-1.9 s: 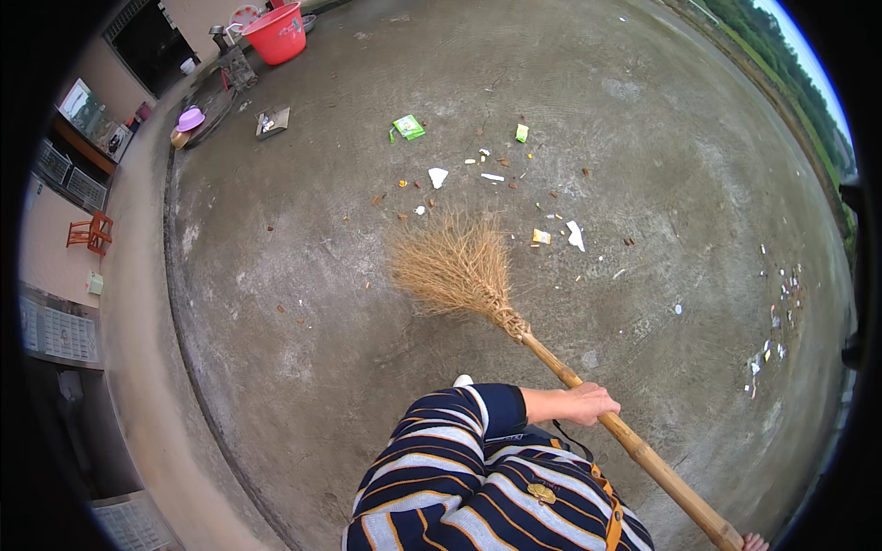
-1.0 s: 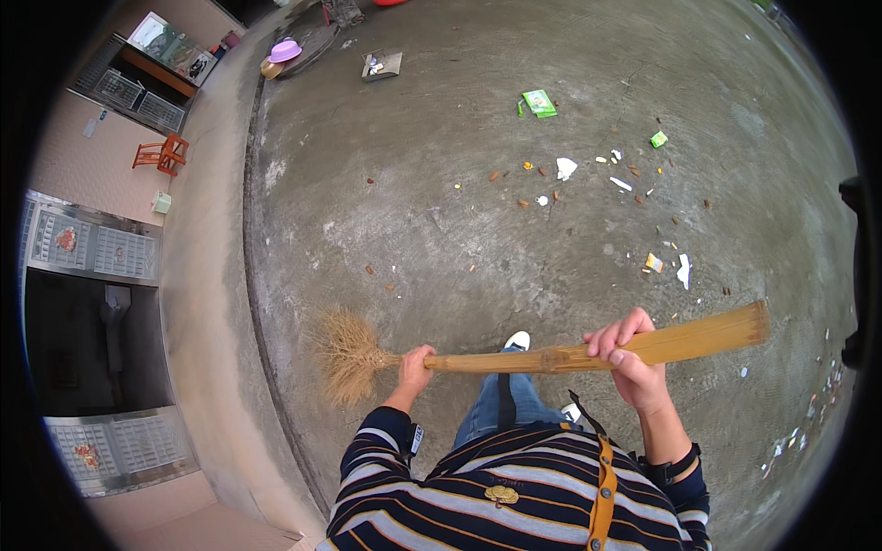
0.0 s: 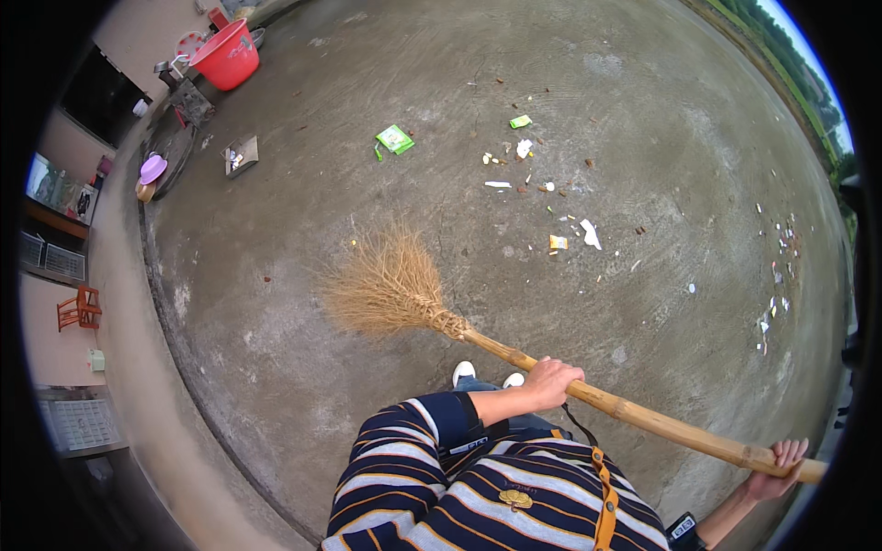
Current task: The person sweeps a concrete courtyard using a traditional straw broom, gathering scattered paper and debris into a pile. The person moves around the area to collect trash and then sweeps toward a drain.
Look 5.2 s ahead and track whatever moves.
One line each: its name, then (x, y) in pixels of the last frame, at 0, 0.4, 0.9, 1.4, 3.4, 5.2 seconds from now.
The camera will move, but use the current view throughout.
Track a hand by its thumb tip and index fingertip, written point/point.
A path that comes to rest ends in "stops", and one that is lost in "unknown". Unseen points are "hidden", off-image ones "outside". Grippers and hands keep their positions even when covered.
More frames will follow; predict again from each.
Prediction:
straw broom with bamboo handle: (471, 335) (439, 415) (536, 355) (620, 327) (371, 157) (332, 126)
left hand: (563, 388)/(577, 382) (430, 415)/(434, 407) (601, 401)/(611, 398) (638, 392)/(649, 392) (464, 177)/(470, 169) (396, 129)/(397, 125)
right hand: (798, 460)/(793, 460) (655, 348)/(654, 340) unknown

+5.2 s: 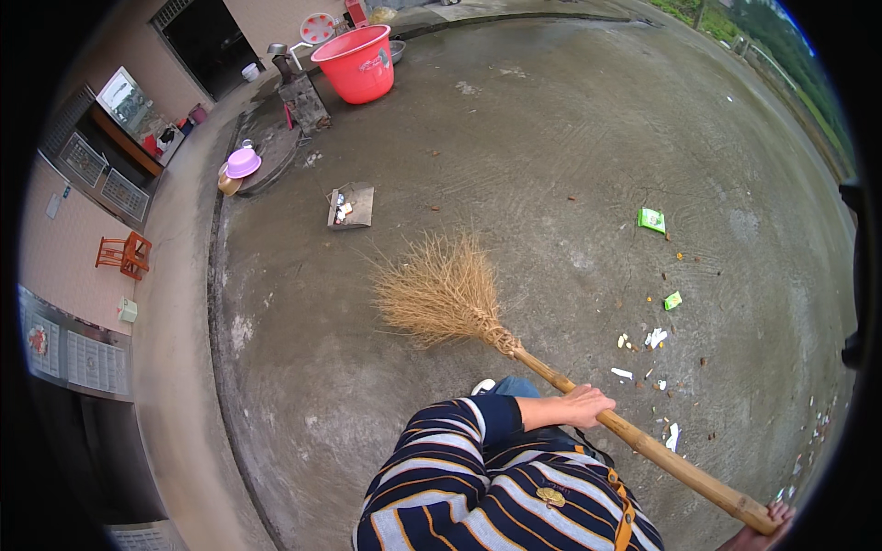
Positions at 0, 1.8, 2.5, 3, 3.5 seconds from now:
straw broom with bamboo handle: (518, 353) (529, 246) (438, 261) (657, 326) (520, 258)
left hand: (597, 419)/(600, 413) (591, 324)/(594, 317) (458, 317)/(464, 313) (668, 394)/(674, 394) (590, 325)/(601, 321)

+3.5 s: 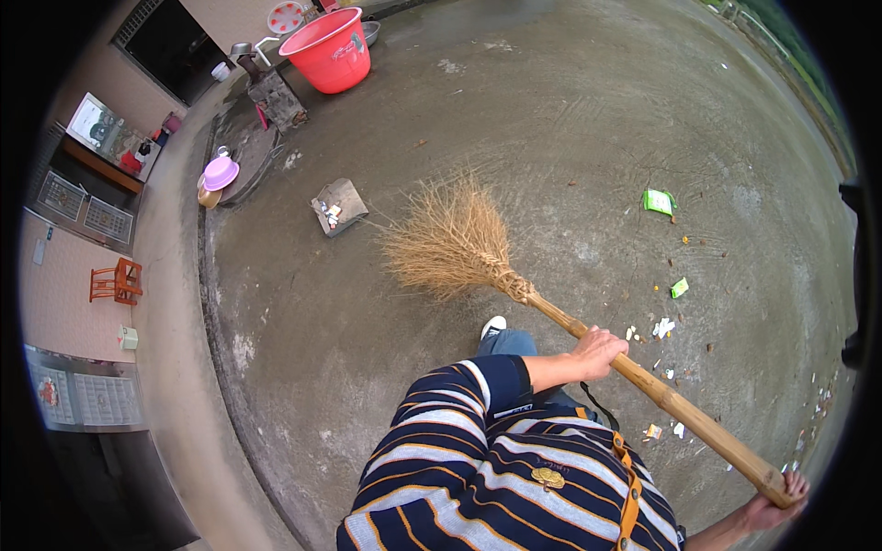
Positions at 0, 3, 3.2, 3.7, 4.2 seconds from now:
straw broom with bamboo handle: (535, 299) (504, 81) (478, 77) (567, 129) (540, 112)
left hand: (608, 361)/(619, 357) (527, 139)/(539, 136) (490, 149)/(501, 149) (564, 222)/(581, 227) (548, 190)/(557, 195)

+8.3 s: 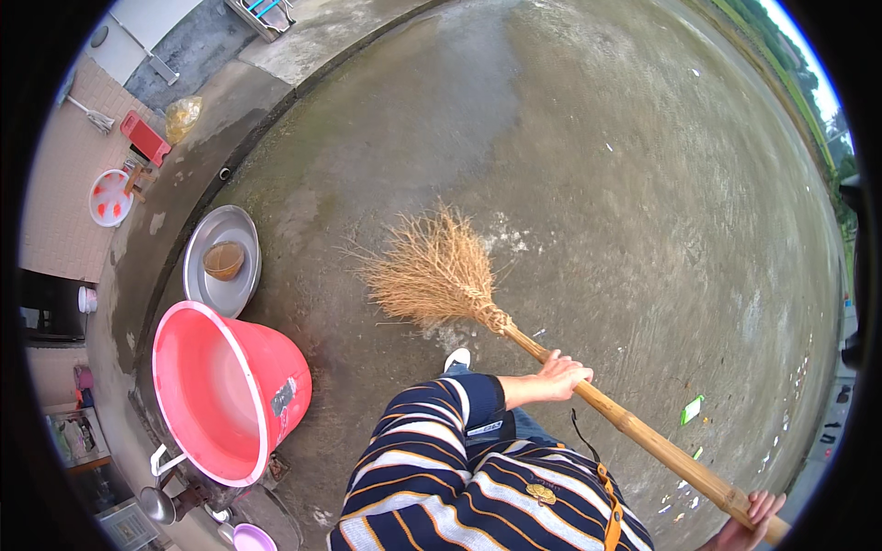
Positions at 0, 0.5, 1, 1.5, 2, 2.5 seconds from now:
straw broom with bamboo handle: (513, 332) (641, 341) (456, 316) (547, 287) (577, 266) (369, 265)
left hand: (571, 388)/(583, 384) (662, 429)/(670, 430) (511, 331)/(518, 321) (590, 323)/(599, 318) (626, 327)/(637, 326) (455, 245)/(457, 234)

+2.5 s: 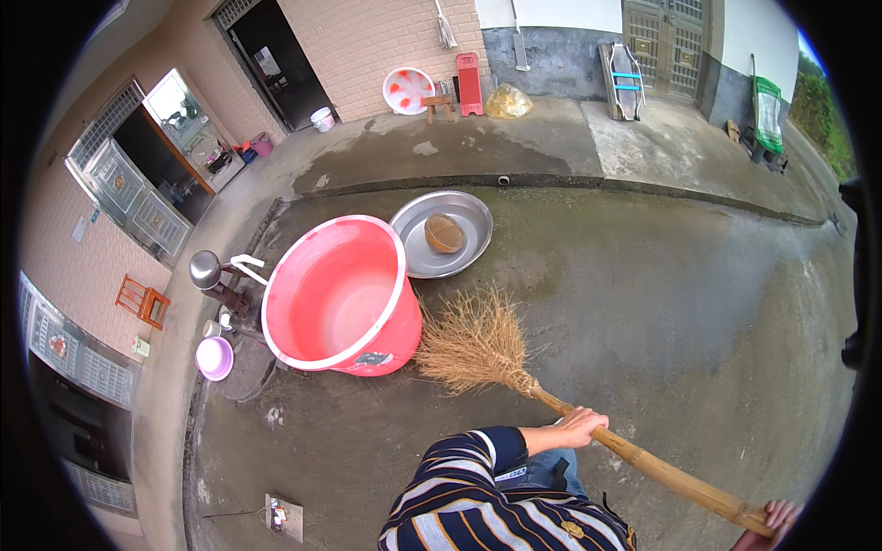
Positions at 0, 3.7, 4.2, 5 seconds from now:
straw broom with bamboo handle: (540, 394) (811, 317) (791, 449) (827, 388)
left hand: (591, 432)/(601, 428) (769, 360)/(771, 363) (776, 462)/(776, 469) (781, 411)/(780, 415)

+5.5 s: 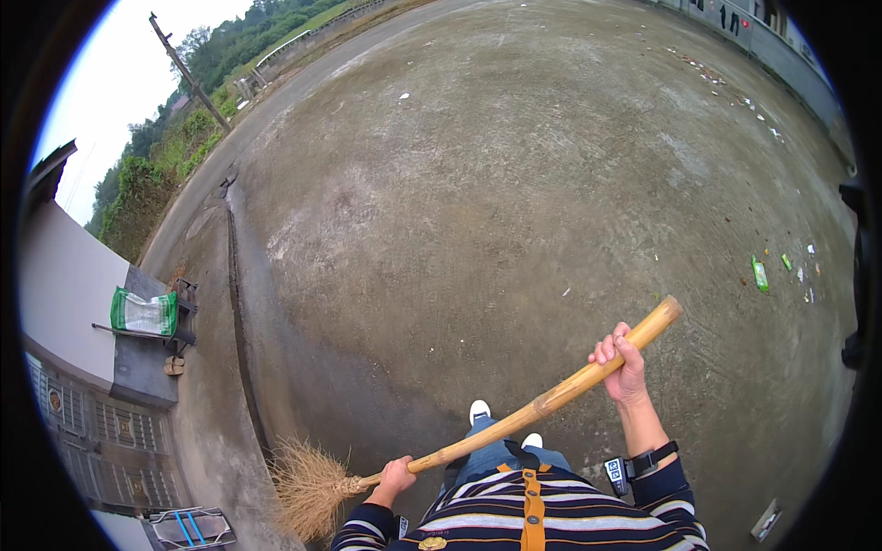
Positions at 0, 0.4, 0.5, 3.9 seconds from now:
straw broom with bamboo handle: (438, 459) (419, 359) (391, 360) (316, 178)
left hand: (411, 472)/(412, 467) (395, 483)/(394, 483) (390, 486)/(389, 487) (339, 168)/(343, 162)
right hand: (620, 340)/(620, 344) (428, 310)/(434, 311) (400, 302)/(405, 304) unknown

